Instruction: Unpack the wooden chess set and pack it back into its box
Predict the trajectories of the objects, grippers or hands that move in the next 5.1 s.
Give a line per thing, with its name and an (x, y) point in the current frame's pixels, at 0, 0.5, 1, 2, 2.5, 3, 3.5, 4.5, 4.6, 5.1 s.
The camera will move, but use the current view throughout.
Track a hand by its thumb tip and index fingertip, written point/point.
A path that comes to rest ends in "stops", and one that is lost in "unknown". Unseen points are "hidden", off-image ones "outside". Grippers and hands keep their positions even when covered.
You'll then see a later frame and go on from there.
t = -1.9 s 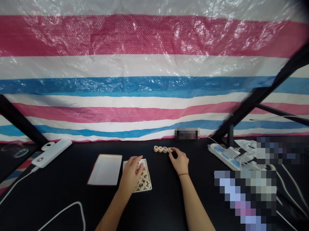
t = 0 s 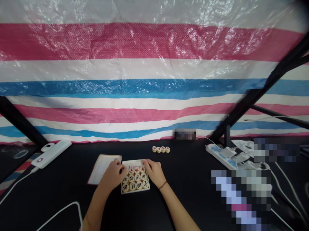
round wooden piece, red character: (125, 170) (126, 170) (126, 166) (154, 156) (154, 156) hidden hidden hidden hidden hidden
round wooden piece, red character: hidden hidden hidden (136, 161) (157, 152) stops
round wooden piece, red character: (131, 169) (131, 169) (131, 169) (131, 169) (131, 169) (131, 169) (131, 169) (132, 171) (132, 171) (136, 164)
left hand: (126, 168)/(126, 173) (126, 171)/(127, 169) (128, 168)/(129, 165) (135, 162)/(136, 158) (128, 160)/(131, 157) (128, 161)/(131, 159) (130, 164)/(134, 163) (132, 172)/(135, 170) (131, 173)/(135, 170) (136, 166)/(137, 163)
right hand: (145, 160)/(144, 168) (147, 159)/(143, 167) (146, 161)/(143, 164) (141, 164)/(140, 158) (157, 155)/(156, 152) (154, 157)/(155, 153) (156, 156)/(155, 154) (143, 163)/(142, 168) (143, 163)/(141, 168) (137, 170)/(136, 164)

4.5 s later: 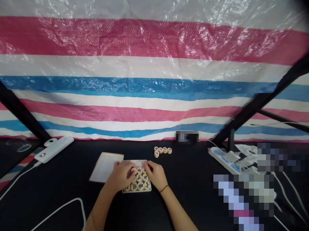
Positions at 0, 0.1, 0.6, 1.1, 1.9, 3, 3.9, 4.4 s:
round wooden piece, red character: (134, 170) (134, 170) (139, 164) (163, 156) hidden hidden hidden hidden
round wooden piece, red character: hidden hidden hidden (131, 159) (162, 155) stops
round wooden piece, red character: (140, 170) (140, 170) (140, 170) (140, 170) hidden hidden (141, 170) (143, 164)
left hand: (133, 171)/(137, 170) (133, 172)/(137, 169) (138, 166)/(139, 163) (134, 162)/(132, 155) (141, 170)/(139, 157) (139, 168)/(140, 160) (139, 169)/(140, 170) (140, 164)/(141, 161)
right hand: (145, 163)/(143, 168) (145, 163)/(143, 168) (139, 170)/(138, 163) (164, 157)/(164, 155) (160, 157)/(159, 156) (162, 158)/(163, 154) (145, 163)/(144, 170) (144, 168)/(142, 162)

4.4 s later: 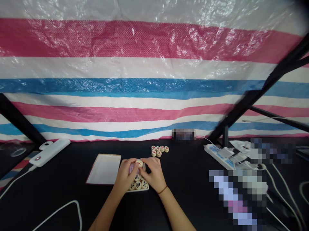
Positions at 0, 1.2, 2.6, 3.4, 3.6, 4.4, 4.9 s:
round wooden piece, red character: (140, 164) (163, 156) hidden hidden hidden hidden hidden
round wooden piece, red character: hidden (144, 163) (164, 152) stops
left hand: (136, 163)/(138, 161) (141, 169)/(143, 161) (137, 167)/(140, 161) (137, 167)/(140, 161) (137, 167)/(140, 161) (137, 168)/(140, 162) (134, 165)/(137, 163)
right hand: (140, 167)/(139, 161) (145, 164)/(144, 159) (163, 155)/(164, 151) (156, 160)/(152, 153) (156, 159)/(152, 153) (160, 156)/(165, 151) (150, 159)/(147, 160)

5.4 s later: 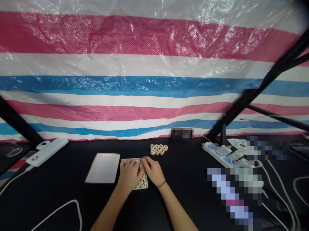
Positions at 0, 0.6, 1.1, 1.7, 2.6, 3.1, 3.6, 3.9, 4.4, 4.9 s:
white chess box tray: (134, 175) (134, 175) (134, 175) (134, 175) (134, 175) (134, 175) (134, 175) (134, 175) (137, 171) (140, 173)
round wooden piece, red character: (141, 167) (139, 161) (169, 153) (167, 154) hidden hidden hidden hidden hidden hidden
round wooden piece, red character: hidden hidden (133, 159) (138, 164) (169, 153) stops
left hand: (141, 167)/(141, 168) (139, 162)/(139, 161) (135, 161)/(136, 155) (137, 167)/(139, 160) (136, 165)/(139, 154) (136, 165)/(140, 162) (122, 159)/(126, 156) (122, 160)/(126, 159) (126, 167)/(127, 172) (129, 170)/(130, 173)
right hand: (143, 159)/(140, 161) (140, 166)/(138, 160) (169, 155)/(171, 153) (140, 168)/(140, 164) (168, 154)/(170, 152) (167, 155)/(168, 152) (148, 161)/(145, 160) (144, 163)/(139, 164) (147, 161)/(142, 163) (149, 161)/(144, 162)

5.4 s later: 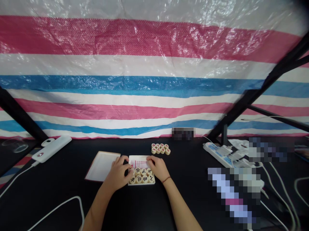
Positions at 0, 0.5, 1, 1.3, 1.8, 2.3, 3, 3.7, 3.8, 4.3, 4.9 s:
round wooden piece, black character: (132, 171) (132, 171) (133, 160) (144, 159) (154, 156) hidden hidden hidden hidden hidden hidden
round wooden piece, black character: hidden hidden (130, 165) (139, 162) (134, 158) (147, 159) (155, 156) stops
round wooden piece, black character: (138, 171) (138, 171) (138, 171) (138, 171) (138, 171) (138, 171) (138, 171) (138, 171) (138, 171) (134, 171) (138, 163)
left hand: (131, 170)/(133, 170) (132, 172)/(135, 171) (133, 162)/(135, 158) (140, 164)/(139, 161) (136, 161)/(135, 154) (143, 169)/(143, 158) (127, 164)/(129, 162) (125, 160)/(126, 158) (127, 161)/(129, 159) (132, 167)/(134, 169) (137, 164)/(138, 161)
right hand: (150, 160)/(145, 160) (151, 160)/(146, 160) (140, 170)/(137, 165) (144, 164)/(142, 159) (156, 158)/(154, 155) (146, 161)/(146, 155) (155, 159)/(156, 156) (155, 157)/(156, 154) (151, 158)/(150, 155) (146, 159)/(144, 163) (144, 165)/(141, 157)

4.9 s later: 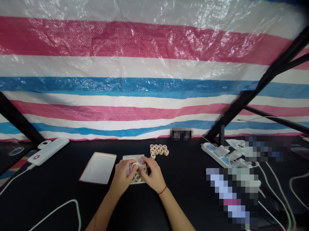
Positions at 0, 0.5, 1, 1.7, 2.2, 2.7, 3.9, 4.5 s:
round wooden piece, black character: (135, 166) (160, 154) (158, 157) (158, 159) hidden hidden hidden hidden
round wooden piece, black character: hidden (126, 161) (130, 161) (161, 157) (158, 157) hidden (157, 155) (157, 155)
round wooden piece, black character: (137, 171) (137, 171) (137, 171) (137, 171) (137, 171) (137, 171) (142, 161) (163, 158)
round wooden piece, black character: hidden hidden hidden hidden hidden hidden (139, 162) (133, 160)
left hand: (135, 165)/(136, 163) (129, 162)/(130, 159) (132, 163)/(131, 156) (138, 184)/(140, 162) (139, 182)/(141, 166) (141, 182)/(141, 163) (136, 164)/(138, 162) (134, 164)/(134, 157)
right hand: (142, 166)/(139, 159) (160, 156)/(161, 150) (158, 159)/(156, 157) (161, 159)/(161, 153) (158, 159)/(159, 156) (153, 159)/(151, 155) (145, 165)/(145, 161) (164, 158)/(165, 156)

